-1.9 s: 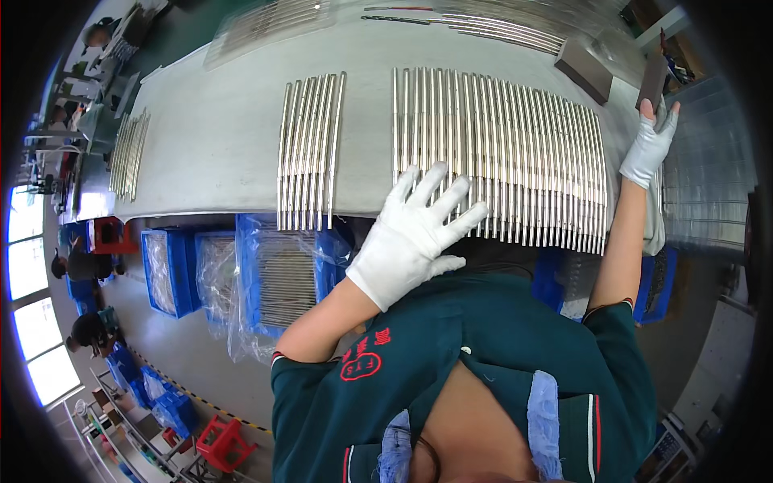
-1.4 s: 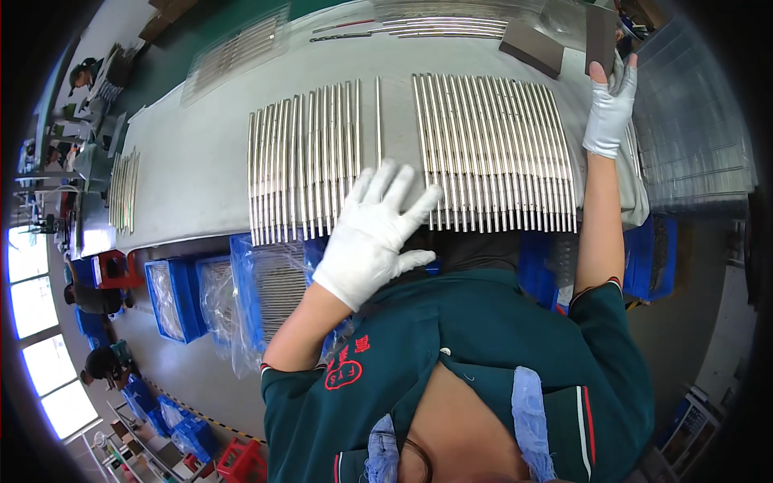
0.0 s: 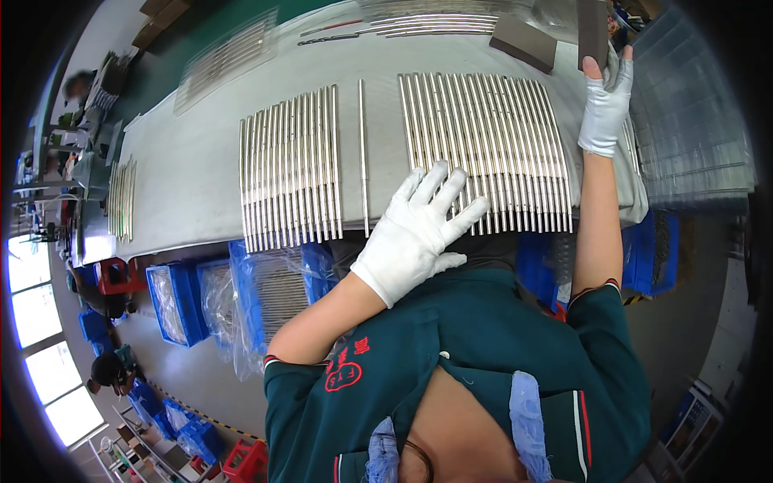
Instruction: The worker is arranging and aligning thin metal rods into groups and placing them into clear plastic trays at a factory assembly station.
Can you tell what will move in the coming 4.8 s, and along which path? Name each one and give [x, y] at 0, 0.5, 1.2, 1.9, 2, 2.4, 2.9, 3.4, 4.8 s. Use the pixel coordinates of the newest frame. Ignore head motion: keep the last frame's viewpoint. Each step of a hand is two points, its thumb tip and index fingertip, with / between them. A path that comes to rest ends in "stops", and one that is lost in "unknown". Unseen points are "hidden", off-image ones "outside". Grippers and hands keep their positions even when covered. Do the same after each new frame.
dark sanding block: [592, 31] [598, 44] [602, 48] [611, 37] [609, 46] [588, 100] [584, 94] stops
bundle of metal rods: [312, 164] [308, 162] [308, 163] [308, 163] [308, 163] [302, 167] [323, 164] [333, 158] [359, 153]
row of metal rods: [505, 152] [505, 152] [498, 150] [468, 145] [463, 147] [444, 149] [455, 147] [494, 146] [499, 145]
left hand: [461, 258]/[485, 199] [444, 253]/[463, 187] [468, 259]/[499, 195] [509, 266]/[539, 197] [496, 268]/[521, 195] [406, 244]/[385, 161] [294, 160]/[254, 141] [300, 154]/[258, 139] [341, 151]/[295, 127]
right hand: [585, 57]/[624, 51] [584, 59]/[630, 54] [582, 64]/[636, 56] [592, 62]/[646, 62] [598, 72]/[643, 64] [575, 115]/[606, 77] [443, 196]/[419, 149] [450, 206]/[420, 141] [509, 130]/[499, 87]

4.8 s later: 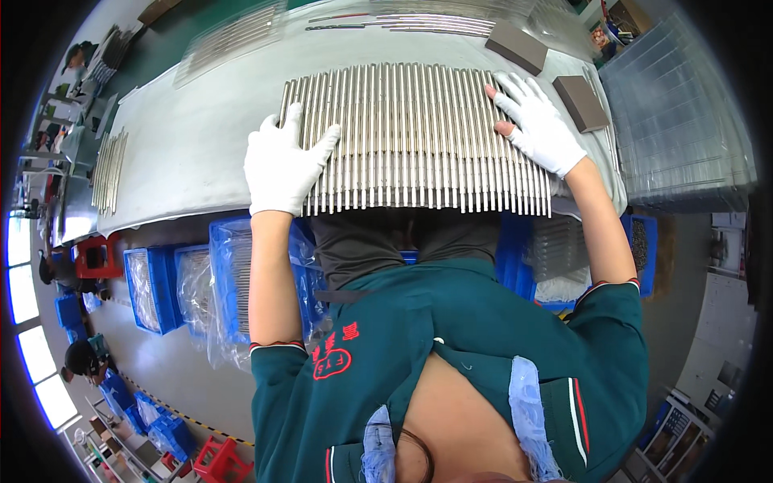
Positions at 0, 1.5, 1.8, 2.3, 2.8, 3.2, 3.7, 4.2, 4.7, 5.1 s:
bundle of metal rods: [350, 139] [353, 142] [356, 141] [355, 142] [347, 143] [314, 149] [296, 142] [296, 145] [293, 141] [291, 138]
left hand: [335, 132]/[293, 107] [325, 95]/[315, 63] [303, 99]/[289, 66] [341, 97]/[328, 60] [434, 105]/[431, 62] [353, 103]/[345, 65] [479, 117]/[486, 80] [404, 115]/[406, 73] unknown
right hand: [496, 126]/[489, 86] [572, 74]/[589, 59] [575, 76]/[592, 61] [585, 77]/[609, 68] [582, 78]/[606, 68] stops

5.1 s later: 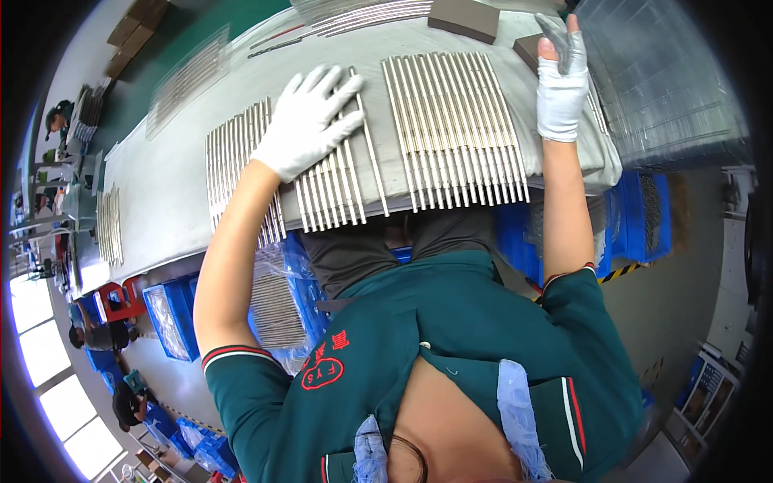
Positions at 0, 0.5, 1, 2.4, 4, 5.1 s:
bundle of metal rods: [260, 167] [273, 164] [275, 171] stops
row of metal rods: [454, 129] [460, 134] [418, 139] [438, 139] [435, 141] [449, 137]
left hand: [359, 117]/[357, 77] [241, 148]/[228, 117] [227, 159]/[215, 136] stops
right hand: [540, 40]/[570, 20] [453, 140]/[423, 90] [366, 147]/[335, 116] [406, 140]/[372, 110] [416, 119]/[379, 78] [358, 128]/[323, 91]

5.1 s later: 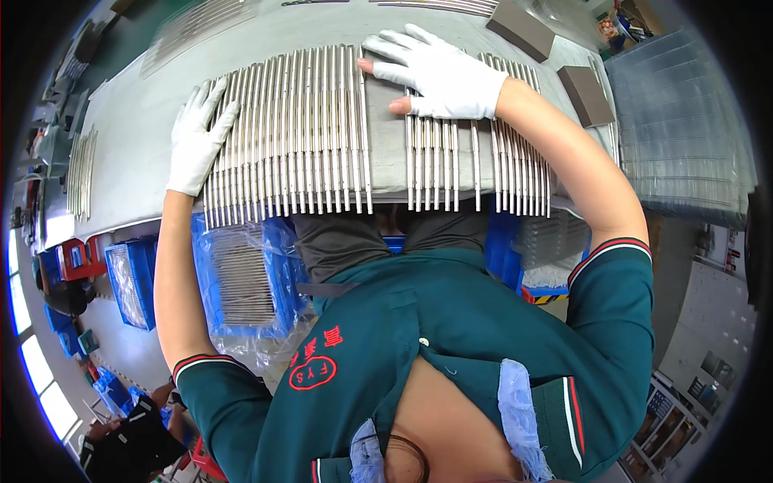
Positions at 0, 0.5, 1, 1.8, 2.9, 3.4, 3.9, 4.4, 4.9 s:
bundle of metal rods: [278, 135] [278, 135] [273, 143] [294, 132] [306, 127] [317, 128] [329, 132] [326, 156] [339, 152]
row of metal rods: [481, 139] [485, 132] [485, 132] [480, 127] stops
left hand: [234, 108]/[221, 80] [233, 107]/[220, 80] [240, 103]/[224, 80] [241, 97]/[225, 94] [240, 80]/[245, 72] [319, 64]/[315, 44] [313, 69]/[309, 49] [236, 158]/[232, 113] [319, 165]/[350, 147]
right hand: [388, 107]/[359, 58] [339, 96]/[315, 41] [304, 121]/[269, 82] [495, 123]/[480, 71] [419, 265]/[377, 233] [329, 75]/[332, 35] [310, 75]/[335, 49] [423, 197]/[404, 102] [410, 169]/[389, 128]

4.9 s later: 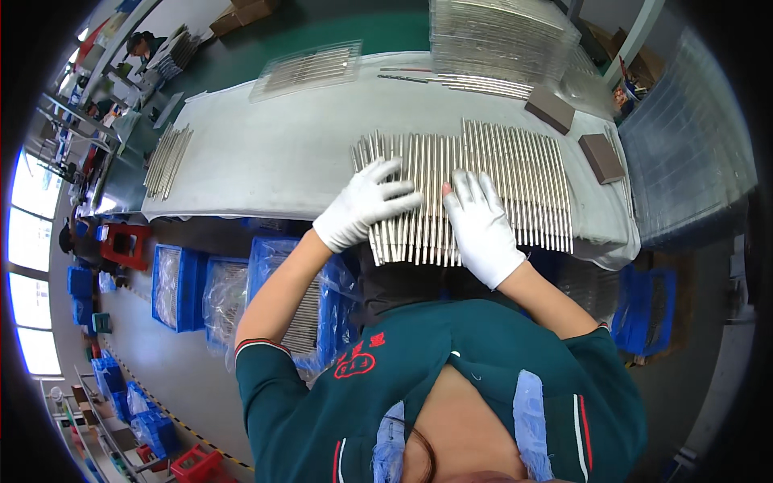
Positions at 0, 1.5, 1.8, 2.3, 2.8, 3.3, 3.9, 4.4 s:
bundle of metal rods: [411, 199] [430, 117] [434, 121] [426, 130] [441, 159] [443, 161] [429, 104] [423, 116]
left hand: [393, 207]/[419, 196] [466, 143]/[435, 79] [462, 121]/[428, 92] [451, 140]/[425, 105] [459, 157]/[439, 125] [458, 156]/[435, 118] [404, 124]/[373, 80] [453, 121]/[428, 97]
right hand: [463, 220]/[450, 185] [416, 175]/[399, 139] [411, 184]/[395, 146] [414, 191]/[398, 159] [450, 188]/[436, 163] [454, 152]/[407, 189] [410, 81]/[404, 58] [412, 191]/[395, 149]

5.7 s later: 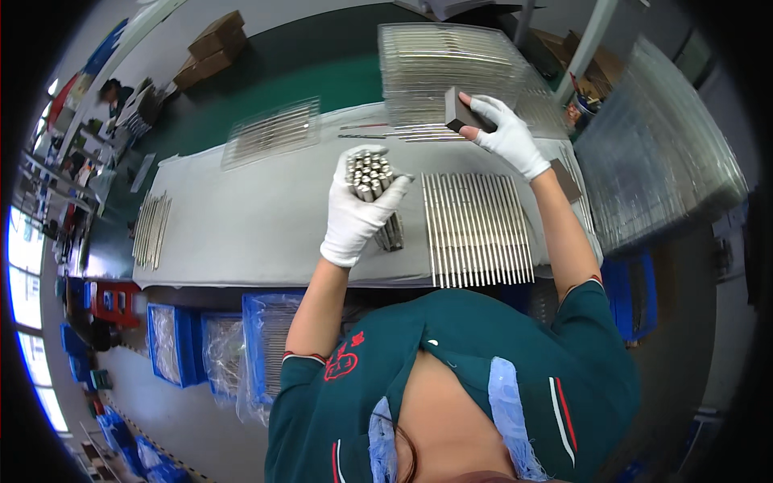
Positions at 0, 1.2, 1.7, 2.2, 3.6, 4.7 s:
dark sanding block: [466, 112] [414, 133] [385, 193] [467, 145] [467, 154] hidden
bundle of metal rods: [374, 191] [397, 179] [391, 235] [391, 190] [423, 195] [377, 167]
left hand: [405, 180]/[382, 155] [425, 175]/[406, 151] [423, 190]/[409, 145] [423, 190]/[404, 171] [434, 209]/[415, 173] [362, 136]/[364, 142]
right hand: [461, 132]/[464, 94] [447, 172]/[400, 130] [436, 228]/[370, 203] [463, 158]/[464, 127] [404, 243]/[381, 212] [312, 103]/[319, 97]

